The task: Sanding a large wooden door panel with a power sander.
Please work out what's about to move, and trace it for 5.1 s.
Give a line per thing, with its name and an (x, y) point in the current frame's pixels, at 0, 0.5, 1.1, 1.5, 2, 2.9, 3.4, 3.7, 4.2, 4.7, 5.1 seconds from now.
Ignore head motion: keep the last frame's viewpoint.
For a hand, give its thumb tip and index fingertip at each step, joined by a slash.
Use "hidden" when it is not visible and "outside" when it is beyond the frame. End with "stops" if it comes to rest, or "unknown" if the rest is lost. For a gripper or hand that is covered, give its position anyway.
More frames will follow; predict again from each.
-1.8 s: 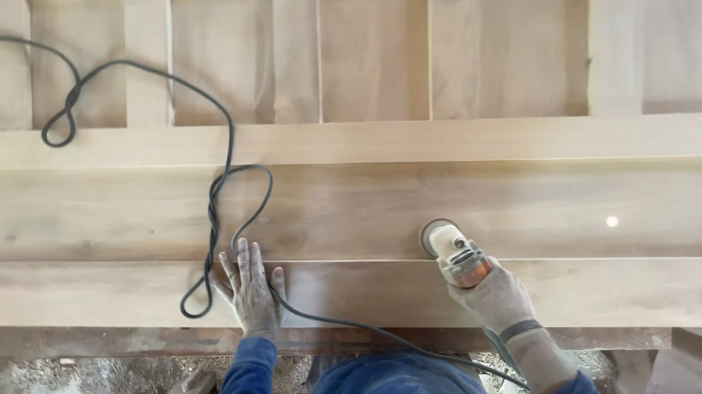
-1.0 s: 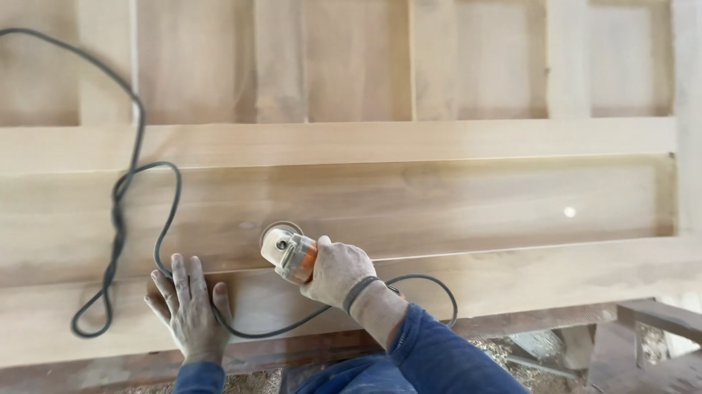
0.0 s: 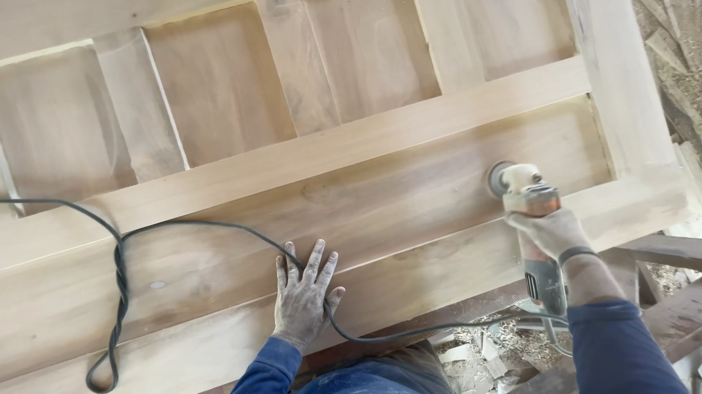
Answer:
orange and grey power sander: (535, 224) (416, 227) (228, 264) (195, 288) (403, 229) (481, 238) (357, 272) (263, 284) (276, 273) (396, 261) (486, 243)
black power cord: (121, 239) (96, 257) (10, 254) outside (46, 251) (92, 251) (93, 241) (116, 233) (56, 236) (85, 240) (95, 239)
left hand: (343, 287)/(332, 253) (254, 301)/(233, 274) (106, 329)/(86, 312) (116, 328)/(94, 307) (275, 269)/(257, 236) (305, 263)/(290, 229) (230, 282)/(229, 250) (161, 284)/(158, 256) (165, 297)/(151, 264) (276, 296)/(274, 260) (296, 287)/(292, 250)
right hand: (505, 223)/(521, 222) (394, 244)/(416, 229) (223, 288)/(247, 262) (202, 309)/(224, 279) (385, 249)/(405, 231) (458, 246)/(473, 243) (336, 287)/(358, 271) (248, 305)/(272, 281) (274, 302)/(293, 277) (383, 284)/(398, 251) (453, 253)/(473, 243)

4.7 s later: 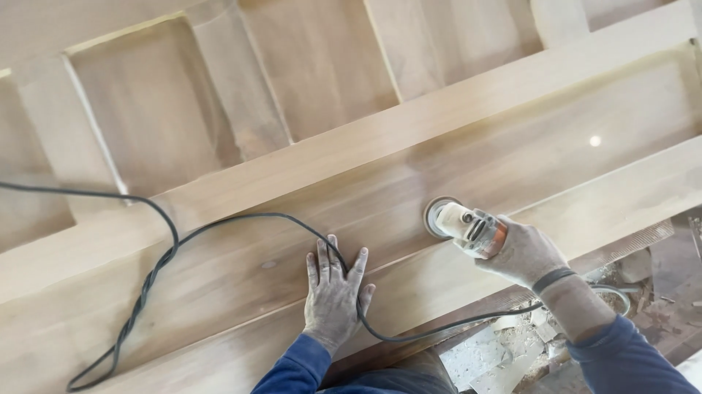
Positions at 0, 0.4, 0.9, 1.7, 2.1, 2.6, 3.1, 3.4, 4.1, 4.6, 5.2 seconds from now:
orange and grey power sander: (483, 236) (571, 209) (495, 227) (385, 251) (586, 191) (525, 176) (370, 227) (248, 281) (437, 176) (546, 189) (279, 310)
black power cord: (175, 246) (192, 243) (176, 242) (158, 249) (192, 244) (198, 237) (167, 223) (104, 250) (126, 243) (163, 225) (39, 257)
left hand: (370, 284)/(361, 248) (390, 272)/(380, 235) (320, 267)/(309, 234) (285, 290)/(261, 258) (374, 268)/(358, 230) (340, 265)/(313, 231) (198, 283)/(152, 269) (125, 315)/(81, 308) (299, 271)/(269, 239) (303, 275)/(275, 242) (78, 343)/(48, 317)
right hand: (474, 260)/(482, 226) (538, 222)/(552, 211) (473, 237)/(487, 231) (387, 270)/(404, 250) (561, 184)/(576, 187) (504, 179)/(519, 174) (360, 249)/(382, 231) (257, 305)/(279, 274) (423, 197)/(435, 183) (521, 180)/(544, 178) (257, 326)/(283, 306)

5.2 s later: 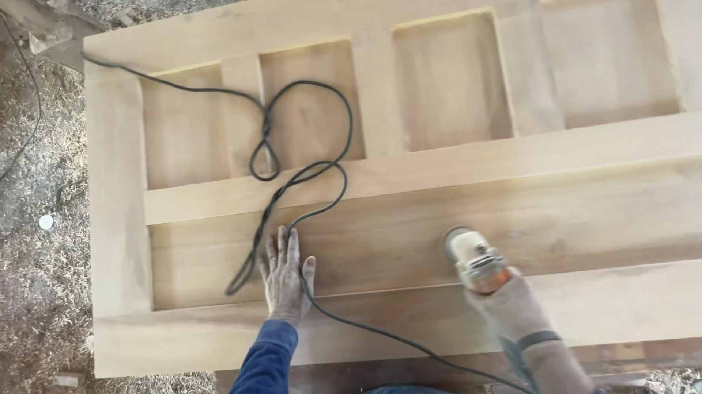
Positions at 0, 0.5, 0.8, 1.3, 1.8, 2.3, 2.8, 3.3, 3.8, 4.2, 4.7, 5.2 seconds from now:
orange and grey power sander: (488, 279) (279, 268) (371, 227) (502, 227) (538, 246) (305, 232) (222, 278) (436, 254) (261, 243) (159, 267) (237, 277) (441, 269)
black power cord: (302, 177) (222, 193) (248, 188) (306, 160) (271, 170) (177, 188) (149, 174) (153, 167) (79, 170) (57, 188) (84, 178) (175, 186)
left hand: (313, 255)/(291, 228) (205, 263)/(188, 242) (274, 255)/(255, 227) (375, 247)/(361, 211) (290, 241)/(267, 214) (169, 259)/(143, 240) (99, 282)/(96, 254) (250, 265)/(228, 240) (113, 286)/(102, 266) (60, 312)/(65, 288) (147, 279)/(133, 259) (315, 249)/(288, 216)
right hand: (466, 287)/(486, 278) (286, 288)/(308, 268) (364, 248)/(391, 233) (486, 246)/(508, 234) (512, 235)/(540, 248) (291, 249)/(316, 234) (232, 295)/(252, 270) (408, 260)/(430, 265) (249, 264)/(274, 245) (161, 290)/(186, 265) (240, 299)/(259, 277) (418, 287)/(435, 274)

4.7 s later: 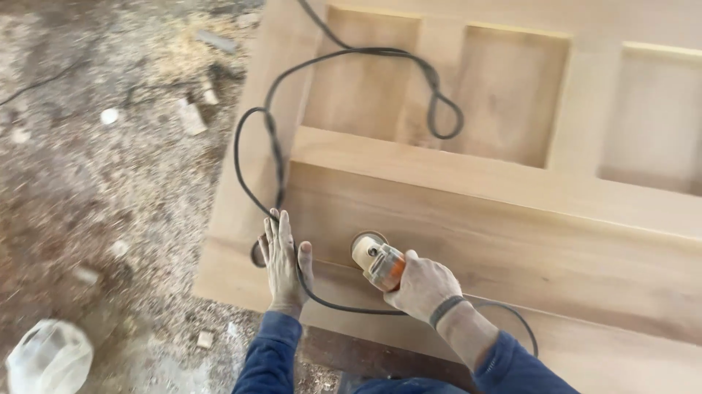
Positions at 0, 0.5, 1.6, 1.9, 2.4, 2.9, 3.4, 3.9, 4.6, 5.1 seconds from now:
orange and grey power sander: (386, 267) (602, 323) (396, 231) (428, 212) (578, 278) (371, 262) (475, 281) (378, 246) (671, 293) outside
black power cord: (267, 112) (351, 150) (312, 115) (314, 120) (296, 139) (287, 147) (289, 154) (303, 144) (362, 165) (444, 171)
left hand: (301, 242)/(278, 213) (471, 261)/(449, 217) (335, 209)/(325, 184) (354, 214)/(341, 186) (373, 226)/(354, 194) (314, 227)/(307, 199) (371, 242)/(350, 208) (329, 227)/(315, 200) (507, 236)/(489, 197) (547, 258)/(547, 218)
right hand: (389, 293)/(410, 274) (573, 335)/(588, 325) (398, 259)/(421, 241) (429, 239)/(447, 226) (546, 269)/(574, 284) (379, 285)/(401, 266) (462, 301)/(486, 287) (384, 268)/(403, 249) (644, 299)/(663, 304) outside

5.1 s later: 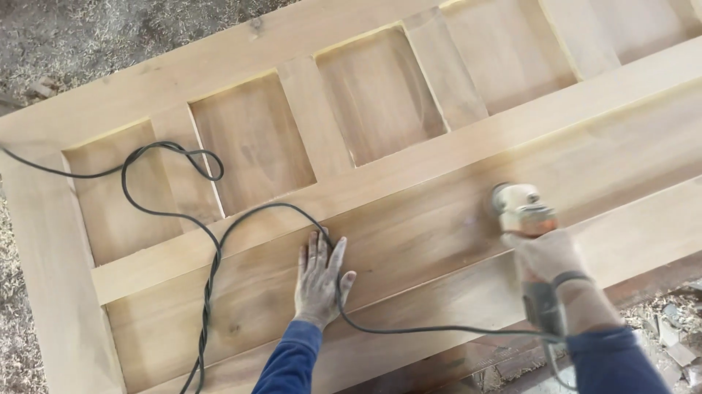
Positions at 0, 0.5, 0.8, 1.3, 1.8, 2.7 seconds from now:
orange and grey power sander: (532, 241) (321, 282) (362, 242) (571, 169) (637, 216) (347, 313)
black power cord: (218, 248) (128, 267) (125, 284) (296, 226) (299, 231) (203, 239)
left hand: (352, 270)/(338, 235) (245, 285)/(223, 266) (280, 278)/(246, 265) (475, 262)/(446, 232) (459, 304)/(434, 285) (270, 348)/(251, 327)
right hand: (507, 241)/(525, 243) (331, 305)/(350, 283) (370, 265)/(385, 246) (561, 190)/(568, 179) (615, 220)/(629, 219) (362, 335)/(375, 304)

